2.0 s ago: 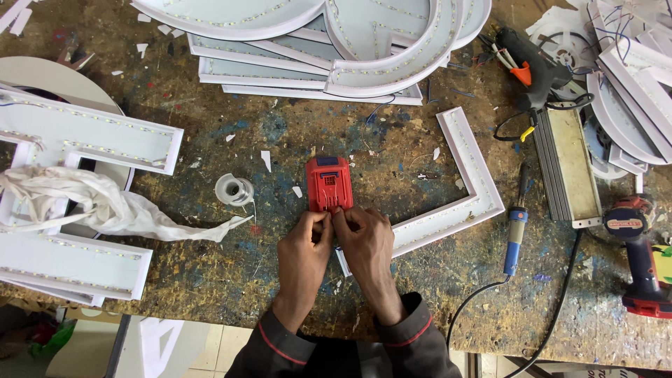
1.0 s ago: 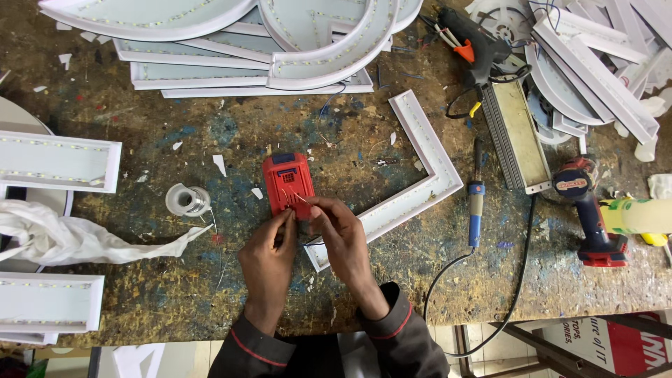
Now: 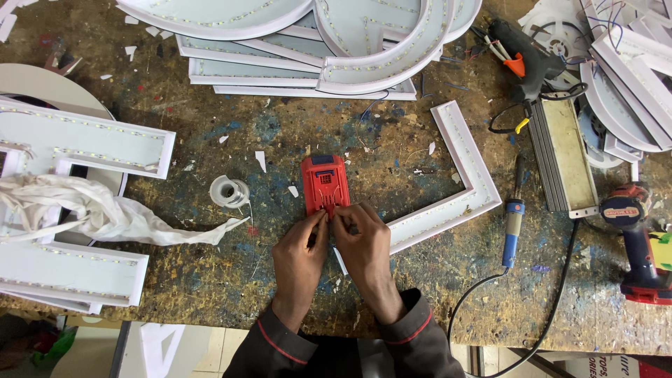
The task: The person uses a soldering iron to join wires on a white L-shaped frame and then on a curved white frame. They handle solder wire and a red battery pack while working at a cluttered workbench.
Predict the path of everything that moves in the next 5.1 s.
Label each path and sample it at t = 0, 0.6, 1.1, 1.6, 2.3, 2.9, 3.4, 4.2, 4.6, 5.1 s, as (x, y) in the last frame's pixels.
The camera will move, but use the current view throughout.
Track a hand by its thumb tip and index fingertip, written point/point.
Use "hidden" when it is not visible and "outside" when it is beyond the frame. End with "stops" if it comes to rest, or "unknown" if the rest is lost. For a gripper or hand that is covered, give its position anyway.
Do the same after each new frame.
red battery pack: (324, 185) (324, 185) (324, 185) (324, 185) (324, 185) (324, 185) (319, 193) (256, 203) stops
white L-shaped frame: (460, 208) (460, 208) (460, 208) (467, 209) outside (667, 66) stops
blue soldering iron: (514, 215) (514, 215) (514, 215) (514, 215) (514, 215) (514, 215) (507, 218) (660, 292) outside (576, 225)
white C-shaped curved frame: (434, 25) (434, 25) (434, 25) (434, 25) (434, 25) (434, 25) (434, 25) outside (515, 247) (457, 238)
left hand: (324, 221)/(323, 214) (326, 223)/(323, 213) (321, 223)/(314, 213) (316, 222)/(299, 203) (325, 236)/(313, 215) (304, 187)/(278, 159) (333, 220)/(309, 169) (347, 155)/(340, 124) (318, 325)/(326, 301) (390, 366)/(381, 330)
right hand: (335, 214)/(331, 215) (334, 214)/(332, 211) (347, 240)/(352, 217) (402, 263)/(373, 221) (633, 91)/(658, 36) (549, 205)/(557, 204) (513, 244)/(517, 234) (625, 326)/(622, 289) outside unknown

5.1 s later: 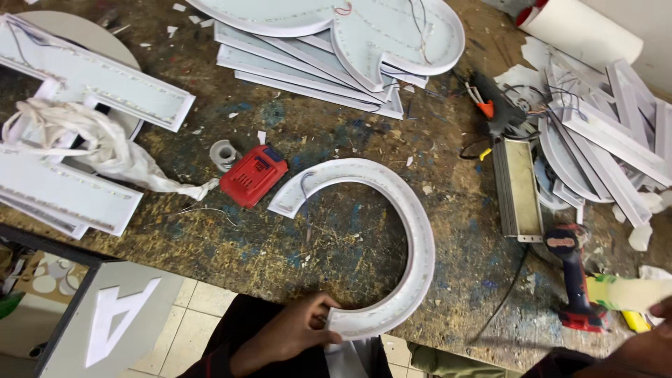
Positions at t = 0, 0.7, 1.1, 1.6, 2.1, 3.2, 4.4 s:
blue soldering iron: (514, 229) (408, 154) (392, 163) (387, 166) (385, 165) (380, 171) (380, 175)
white C-shaped curved frame: (418, 229) (400, 183) stops
left hand: (341, 341)/(339, 312) (305, 205)/(303, 203) (306, 189)/(310, 188) (306, 186)/(309, 186) (306, 185)/(308, 186) (306, 187)/(310, 184) (300, 196)/(308, 184)

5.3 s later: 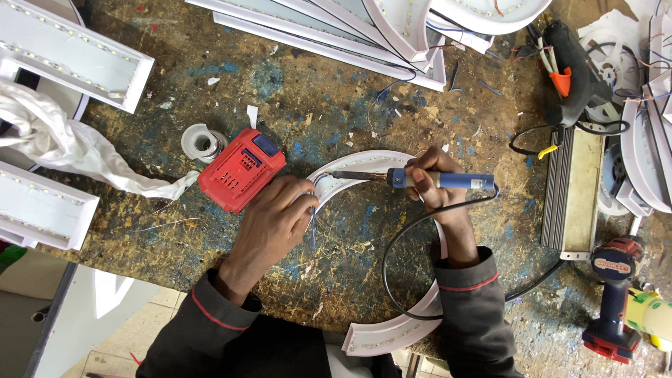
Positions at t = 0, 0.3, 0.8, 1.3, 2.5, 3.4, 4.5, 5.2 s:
blue soldering iron: (405, 178) (406, 174) (406, 178) (407, 175) (407, 182) (407, 184) (443, 173) (413, 175)
left hand: (307, 203)/(317, 208) (302, 216)/(325, 205) (317, 196)/(319, 192) (319, 190)/(312, 193) (320, 187)/(310, 187) (321, 188)/(312, 187) (318, 197)/(309, 202) (316, 199)/(312, 201)
right hand: (415, 169)/(413, 172) (417, 165)/(413, 170) (415, 168)/(412, 171) (422, 168)/(416, 171) (416, 181)/(411, 180) (414, 190)/(411, 184) (458, 151)/(447, 164) (428, 155)/(424, 165)

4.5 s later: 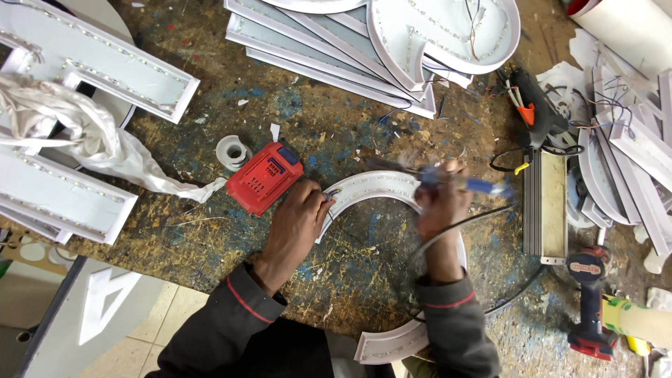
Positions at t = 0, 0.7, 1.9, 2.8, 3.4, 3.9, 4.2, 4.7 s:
blue soldering iron: (441, 178) (412, 187) stops
right hand: (452, 160)/(444, 171) (424, 169)/(421, 178) (424, 167)/(417, 178) (422, 170)/(415, 180) (417, 172)/(410, 184) (423, 172)/(415, 182) stops

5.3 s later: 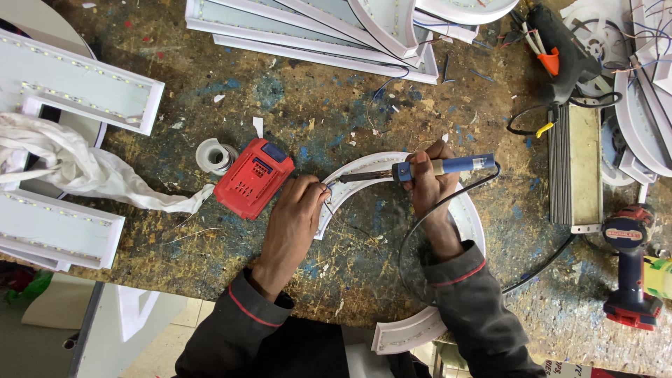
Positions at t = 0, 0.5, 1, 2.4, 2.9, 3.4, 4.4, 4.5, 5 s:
left hand: (328, 195)/(326, 196) (327, 195)/(325, 196) (328, 199)/(324, 201) (322, 202)/(331, 197) (328, 203)/(328, 201) (322, 204)/(329, 203) (327, 203)/(325, 215) stops
right hand: (421, 150)/(416, 163) (414, 156)/(413, 167) (412, 163)/(414, 175) (414, 169)/(417, 179) (416, 162)/(416, 172) (431, 155)/(427, 165) (416, 162)/(414, 172) stops

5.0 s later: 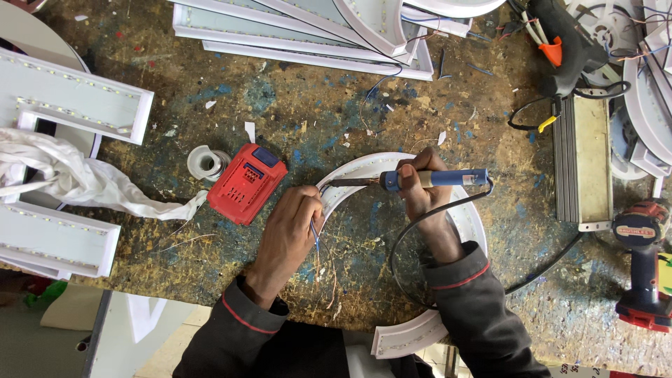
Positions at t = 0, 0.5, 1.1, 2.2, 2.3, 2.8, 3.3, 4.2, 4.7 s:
blue soldering iron: (398, 181) (404, 177) (400, 177) (403, 176) (405, 175) (403, 173) (409, 168) (405, 170) (404, 171)
left hand: (320, 209)/(315, 224) (311, 214)/(319, 219) (310, 216)/(320, 215) (314, 232)/(321, 216) (312, 229)/(321, 217) (311, 227)/(321, 216) (313, 211)/(301, 212) (318, 206)/(321, 201) (318, 210)/(321, 206)
right hand: (405, 163)/(408, 174) (414, 157)/(412, 168) (409, 160)/(409, 170) (411, 160)/(412, 171) (415, 156)/(413, 167) (413, 153)/(409, 165) (422, 148)/(417, 161) (413, 150)/(408, 162) (415, 149)/(411, 162)

